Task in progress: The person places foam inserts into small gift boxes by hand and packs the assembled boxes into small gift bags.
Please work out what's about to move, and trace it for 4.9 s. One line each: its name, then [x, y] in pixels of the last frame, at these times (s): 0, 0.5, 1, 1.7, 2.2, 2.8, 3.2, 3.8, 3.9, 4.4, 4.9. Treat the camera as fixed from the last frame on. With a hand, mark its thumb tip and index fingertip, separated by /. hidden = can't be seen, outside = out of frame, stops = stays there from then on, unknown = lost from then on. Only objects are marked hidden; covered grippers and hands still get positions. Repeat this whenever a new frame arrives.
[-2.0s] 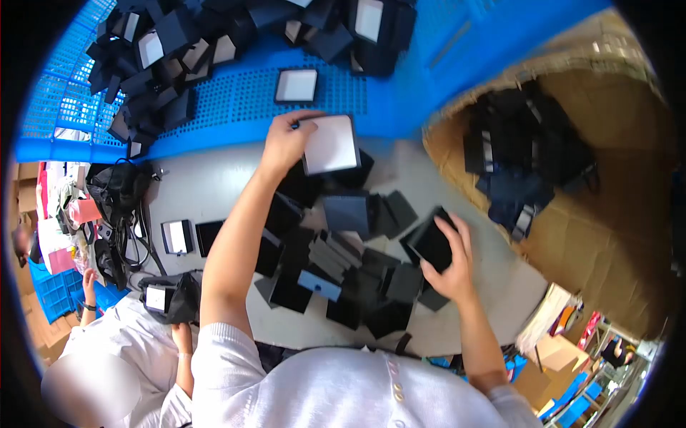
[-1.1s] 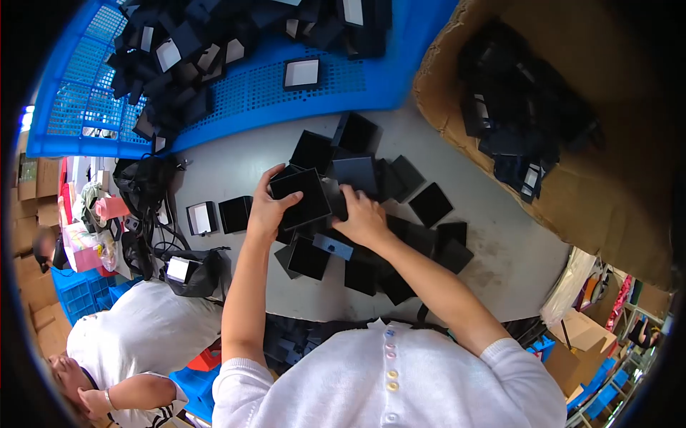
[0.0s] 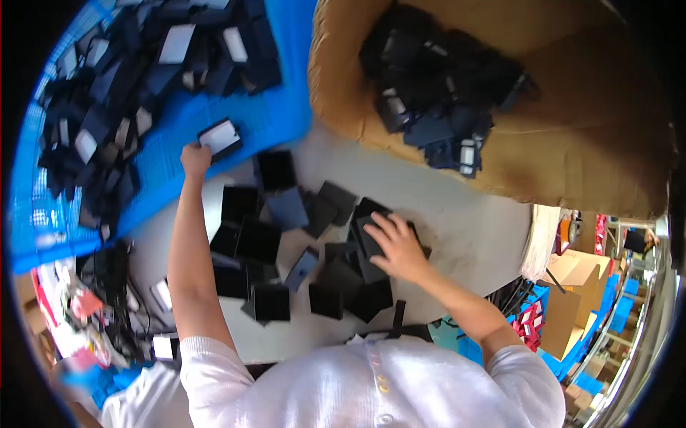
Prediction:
small dark gift box: [220, 139] [279, 241] [320, 257] [328, 266] [331, 257] [331, 257] [331, 257] [331, 257] [331, 257] [331, 257] hidden
black foam insert: [372, 246] [375, 220] [384, 212] [331, 261] [331, 257] [331, 257] [331, 257] [331, 257] [331, 257] [331, 257] hidden
left hand: [207, 146]/[206, 149] [264, 272]/[248, 231] [301, 290]/[280, 268] [317, 294]/[284, 277] [231, 294]/[193, 266] [107, 206]/[97, 205] [112, 165]/[91, 171] [114, 202]/[107, 202] [139, 206]/[132, 202] [322, 262]/[309, 237] [387, 254]/[384, 223]
right hand: [380, 254]/[374, 224] [386, 257]/[367, 236] [382, 250]/[382, 234] [288, 239]/[286, 208] [186, 202]/[160, 192] [154, 174]/[146, 173] [160, 156]/[149, 155] [368, 174]/[356, 153] [421, 183]/[418, 160] [429, 158]/[429, 132] [413, 269]/[418, 236]

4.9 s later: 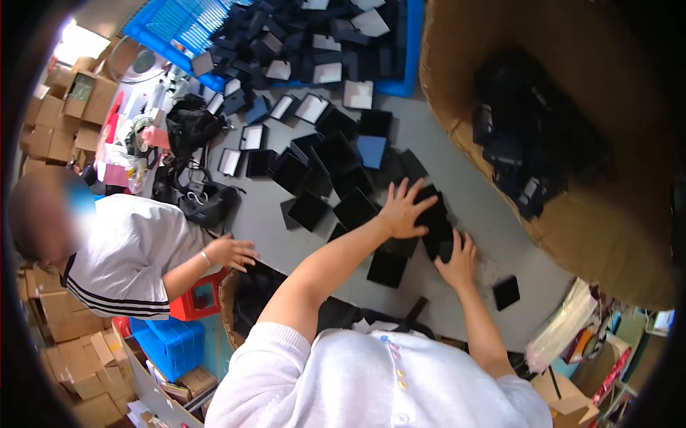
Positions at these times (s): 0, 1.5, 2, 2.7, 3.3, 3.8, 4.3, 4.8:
small dark gift box: [284, 107] [388, 197] [381, 200] hidden hidden hidden hidden hidden
small dark gift box: [253, 137] [253, 137] [254, 138] [358, 199] [377, 245] [341, 223] [338, 206] hidden
small dark gift box: [230, 162] [230, 162] [230, 162] [230, 162] [230, 162] [230, 162] [234, 162] [280, 158]
black foam insert: [437, 240] [384, 192] hidden hidden hidden hidden hidden hidden
black foam insert: hidden hidden [426, 213] [362, 205] [378, 248] [342, 224] [338, 206] hidden
black foam insert: hidden hidden hidden [420, 200] [420, 200] [413, 199] [448, 181] [409, 158]
left hand: [424, 223]/[436, 192] [375, 178]/[375, 168] [255, 134]/[243, 130] [337, 177]/[342, 156] [371, 242]/[384, 207] [354, 220]/[340, 192] [227, 163]/[220, 157] [263, 158]/[265, 131]
right hand: [438, 261]/[458, 231] [408, 170]/[412, 158] [408, 216]/[421, 182] [344, 213]/[350, 165] [465, 152]/[479, 140] [418, 204]/[432, 177] [441, 185]/[463, 164] [401, 173]/[423, 139]

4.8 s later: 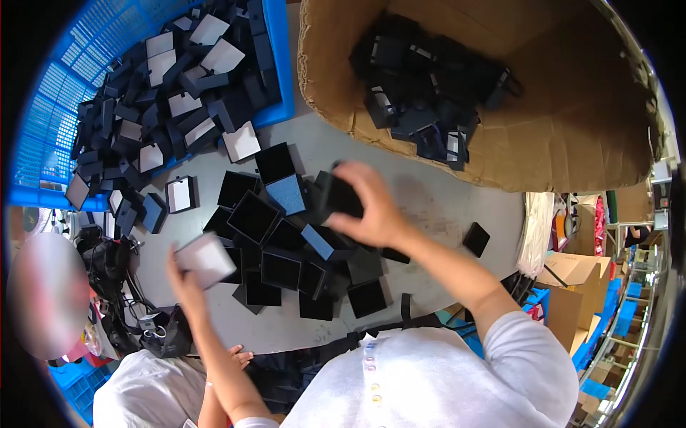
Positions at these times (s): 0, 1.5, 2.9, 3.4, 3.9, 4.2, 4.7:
small dark gift box: [206, 260] [328, 269] hidden hidden hidden hidden hidden
small dark gift box: [241, 142] [241, 142] [289, 270] [286, 269] [286, 269] [286, 269] hidden
small dark gift box: [181, 194] [181, 194] [181, 194] [182, 195] [230, 229] [335, 241] [284, 243]
black foam insert: [341, 198] [328, 269] hidden hidden hidden hidden hidden
black foam insert: hidden [333, 189] [320, 200] [331, 206] [372, 194] [337, 240] [287, 243]
left hand: [192, 273]/[175, 244] [309, 245]/[290, 208] [293, 280]/[270, 230] [179, 200]/[169, 199] [223, 246]/[208, 207] [306, 227]/[307, 208] [294, 257]/[254, 216]
right hand: [341, 217]/[346, 170] [398, 258]/[392, 225] [329, 207]/[313, 183] [335, 214]/[335, 189] [375, 208]/[369, 193] [348, 266]/[323, 258] [352, 217]/[345, 181]

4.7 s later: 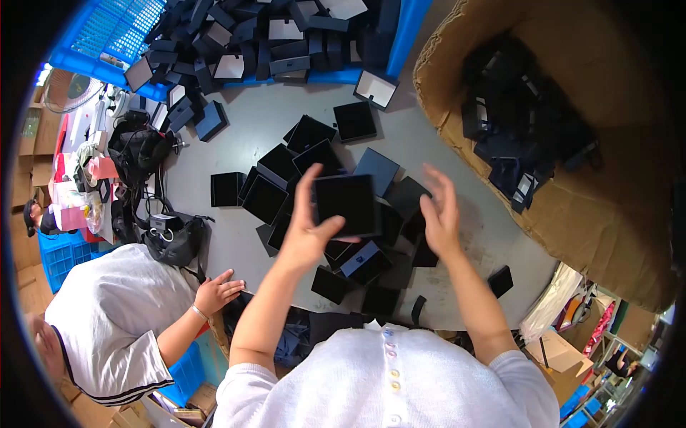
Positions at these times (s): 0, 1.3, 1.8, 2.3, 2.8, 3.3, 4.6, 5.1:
small dark gift box: hidden [385, 229] [377, 331] [380, 235] [380, 198] hidden hidden hidden
small dark gift box: [375, 89] [375, 89] [375, 89] [375, 89] [376, 88] [419, 155] [379, 239] [390, 232]
black foam insert: [499, 281] [499, 281] [497, 279] [418, 240] [431, 213] [450, 192] [382, 241] [390, 232]
navy gift bag with ribbon handles: hidden hidden hidden hidden hidden hidden [501, 151] [476, 228]
left hand: [348, 223]/[327, 165] [391, 249]/[378, 199] [382, 343]/[390, 290] [404, 249]/[368, 198] [372, 92]/[365, 76] [415, 137]/[411, 123] [374, 252]/[343, 229] [464, 290]/[456, 256]
right hand: [417, 210]/[426, 173] [383, 278]/[387, 231] [489, 284]/[507, 269] [411, 250]/[425, 210] [424, 219]/[432, 191] [437, 204]/[464, 172] [510, 168]/[517, 144] [500, 233]/[503, 204]

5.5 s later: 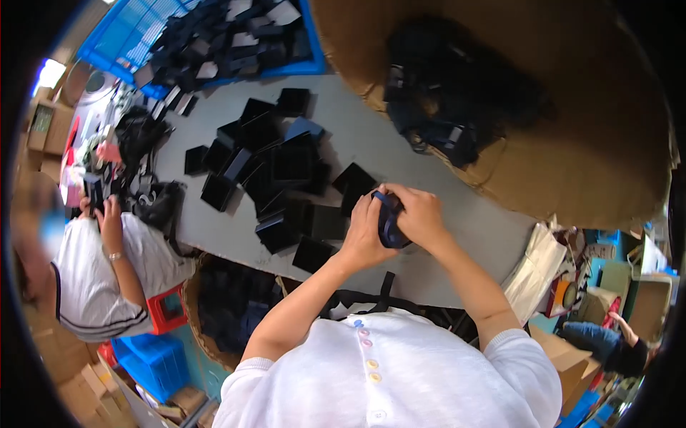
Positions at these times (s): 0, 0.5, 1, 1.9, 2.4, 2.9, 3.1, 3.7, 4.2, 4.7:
small dark gift box: [292, 163] [292, 163] [303, 160] [384, 215] [394, 221] hidden hidden hidden hidden hidden
black foam insert: [292, 163] [292, 163] [303, 160] [384, 215] [394, 221] hidden hidden hidden hidden hidden
navy gift bag with ribbon handles: [390, 219] [386, 197] [416, 190] [414, 211] [423, 216] [289, 278] hidden hidden hidden hidden
navy gift bag with ribbon handles: hidden hidden hidden hidden hidden hidden [440, 133] [352, 232] [334, 231] [334, 211]
left hand: [397, 244]/[380, 186] [365, 239]/[350, 194] [323, 183]/[291, 150] [372, 244]/[391, 188] [398, 246]/[402, 181] [281, 272]/[275, 253] [217, 312]/[202, 299] [371, 255]/[341, 194] [357, 252]/[306, 202] [259, 186]/[245, 181]
right hand: [401, 200]/[392, 187] [395, 177]/[379, 176] [439, 171]/[430, 165] [429, 197]/[432, 185] [437, 204]/[437, 192] [396, 230]/[394, 187] [444, 153]/[461, 125] [359, 240]/[357, 185] [356, 173]/[347, 178] [326, 182]/[321, 193]

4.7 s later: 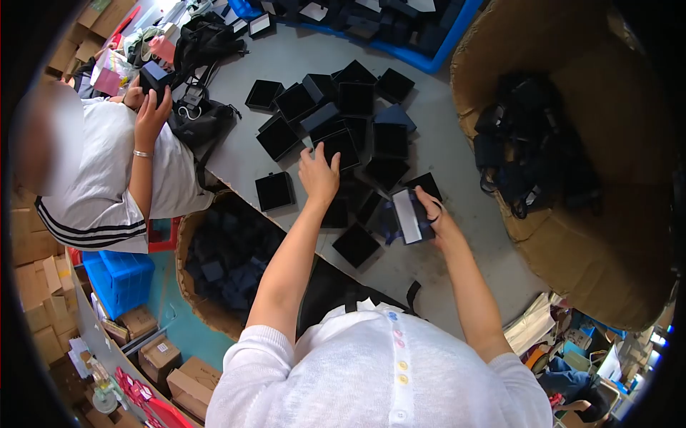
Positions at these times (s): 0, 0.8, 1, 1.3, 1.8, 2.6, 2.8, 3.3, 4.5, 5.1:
navy gift bag with ribbon handles: [413, 215] [399, 228] [397, 238] [392, 239] [385, 240] [381, 248] [382, 251] [387, 255] [410, 292] [408, 278]
small dark gift box: [339, 149] [387, 182] [391, 188] [386, 189] [386, 184] [380, 196] [381, 200] [385, 201] [404, 223] [412, 215]
left hand: [339, 154]/[324, 142] [378, 180]/[375, 167] [383, 188]/[380, 175] [380, 188]/[373, 178] [380, 186]/[375, 169] [379, 189]/[373, 180] [379, 184]/[376, 173] [371, 169]/[368, 155] [395, 203]/[390, 193] [400, 251]/[400, 191]
right hand: [420, 186]/[405, 192] [401, 193]/[396, 196] [404, 200]/[398, 199] [403, 202]/[395, 201] [396, 201]/[391, 204] [392, 208]/[387, 214] [391, 211]/[387, 216] [397, 212]/[392, 221] [418, 242]/[410, 245] [424, 234]/[413, 235]

